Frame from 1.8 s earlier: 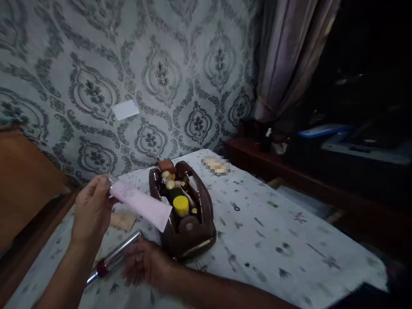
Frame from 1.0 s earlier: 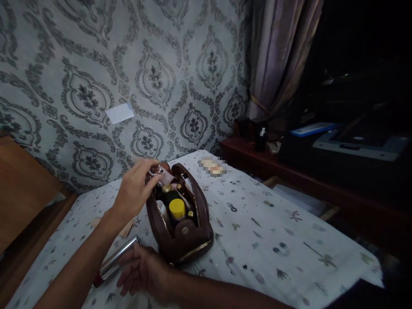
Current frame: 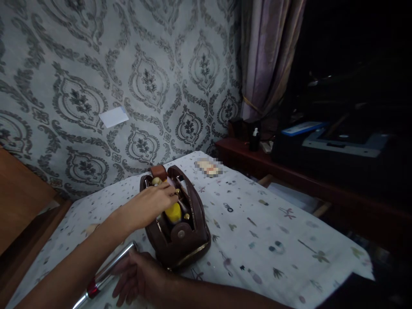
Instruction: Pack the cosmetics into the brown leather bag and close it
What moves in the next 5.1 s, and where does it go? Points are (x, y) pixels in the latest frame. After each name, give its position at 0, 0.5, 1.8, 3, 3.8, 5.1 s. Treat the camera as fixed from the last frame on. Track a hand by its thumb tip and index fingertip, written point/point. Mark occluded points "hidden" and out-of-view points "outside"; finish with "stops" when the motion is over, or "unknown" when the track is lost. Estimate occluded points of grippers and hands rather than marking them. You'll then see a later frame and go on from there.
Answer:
pale pink tube with silver cap: (167, 188) (170, 191) (164, 180) (182, 199) (181, 202) (184, 197)
left hand: (166, 202)/(173, 207) (166, 196)/(170, 194) (149, 174)/(156, 164) (171, 200)/(175, 201) (171, 194)/(172, 201) (164, 170)/(168, 171)
right hand: (131, 239)/(114, 275) (131, 242)/(112, 276) (131, 240)/(113, 276) (126, 244)/(112, 277) (179, 204)/(170, 199) (180, 199)/(176, 194)

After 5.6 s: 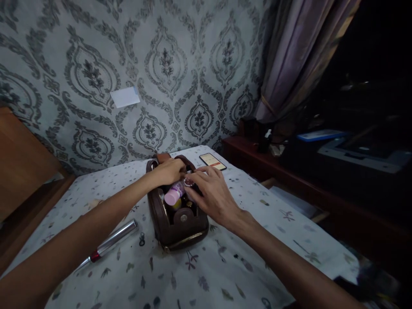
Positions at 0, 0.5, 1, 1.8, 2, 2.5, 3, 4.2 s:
small purple-patterned tube with pink cap: (175, 192) (182, 198) (178, 191) (181, 190) (181, 190) (181, 191) (181, 193) (181, 197)
left hand: (181, 175)/(183, 178) (190, 212)/(182, 194) (176, 203)/(178, 190) (175, 193)/(179, 186) (175, 193)/(179, 186) (175, 192)/(181, 185) (176, 193)/(181, 185) (143, 174)/(148, 175)

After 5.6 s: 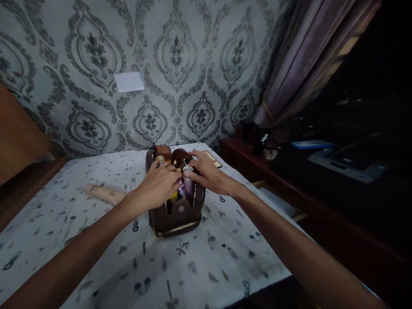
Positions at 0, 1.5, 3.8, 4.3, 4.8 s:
left hand: (180, 183)/(179, 183) (167, 195)/(169, 197) unknown
right hand: (184, 174)/(186, 172) (190, 180)/(186, 173) (202, 223)/(189, 220) stops

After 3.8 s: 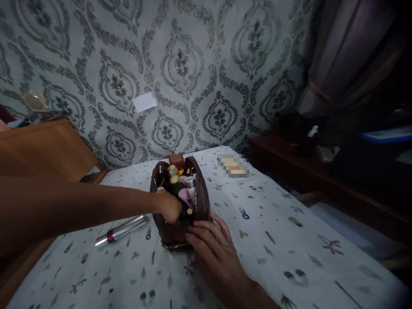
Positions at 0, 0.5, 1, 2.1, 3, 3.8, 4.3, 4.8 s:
container with yellow cap: hidden hidden (168, 208) (185, 171) hidden hidden (183, 170) (183, 170)
right hand: (199, 243)/(185, 237) (200, 240)/(184, 236) (200, 240)/(185, 235) (199, 243)/(186, 235) (200, 212)/(187, 200) (190, 187)/(184, 183) (178, 190)/(176, 192) (182, 198)/(182, 204)

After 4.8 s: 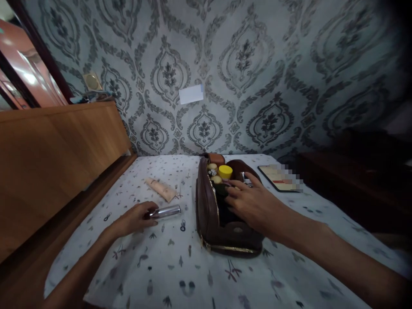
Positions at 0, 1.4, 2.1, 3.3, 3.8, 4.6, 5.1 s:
silver bottle with red band: (158, 214) (157, 215) (163, 215) (222, 194) (220, 195) (216, 206) (221, 201)
left hand: (156, 221)/(158, 213) (142, 197)/(147, 204) (154, 197)/(156, 186) (236, 183)/(230, 172) (237, 184)/(221, 176) (233, 202)/(231, 195) (235, 207)/(243, 197)
right hand: (232, 201)/(231, 208) (180, 234)/(180, 218) (171, 245)/(173, 235) (164, 272)/(160, 255) (164, 274)/(160, 260) (160, 274)/(159, 261) (160, 275)/(159, 265)

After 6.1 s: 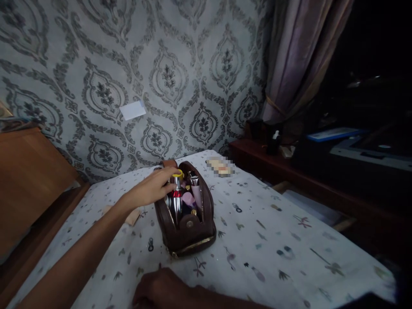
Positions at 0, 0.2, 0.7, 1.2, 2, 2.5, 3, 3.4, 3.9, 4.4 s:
beige cosmetic tube: (127, 215) (127, 215) (127, 215) (127, 215) (122, 215) (125, 216) (128, 221) (130, 227) (121, 230) (120, 229)
left hand: (175, 183)/(183, 175) (177, 187)/(184, 188) (185, 216)/(199, 227) (168, 210)/(179, 208) (116, 211)/(118, 205) (120, 208)/(120, 208) (126, 215)/(129, 209) (124, 215)/(122, 207) (113, 214)/(118, 215) (111, 214)/(117, 210)
right hand: outside/(131, 307) outside outside outside/(130, 308) (140, 298)/(131, 303) (132, 257)/(134, 242) (135, 228)/(140, 227) (133, 233)/(133, 237) (130, 236)/(132, 241) (128, 239)/(133, 238)

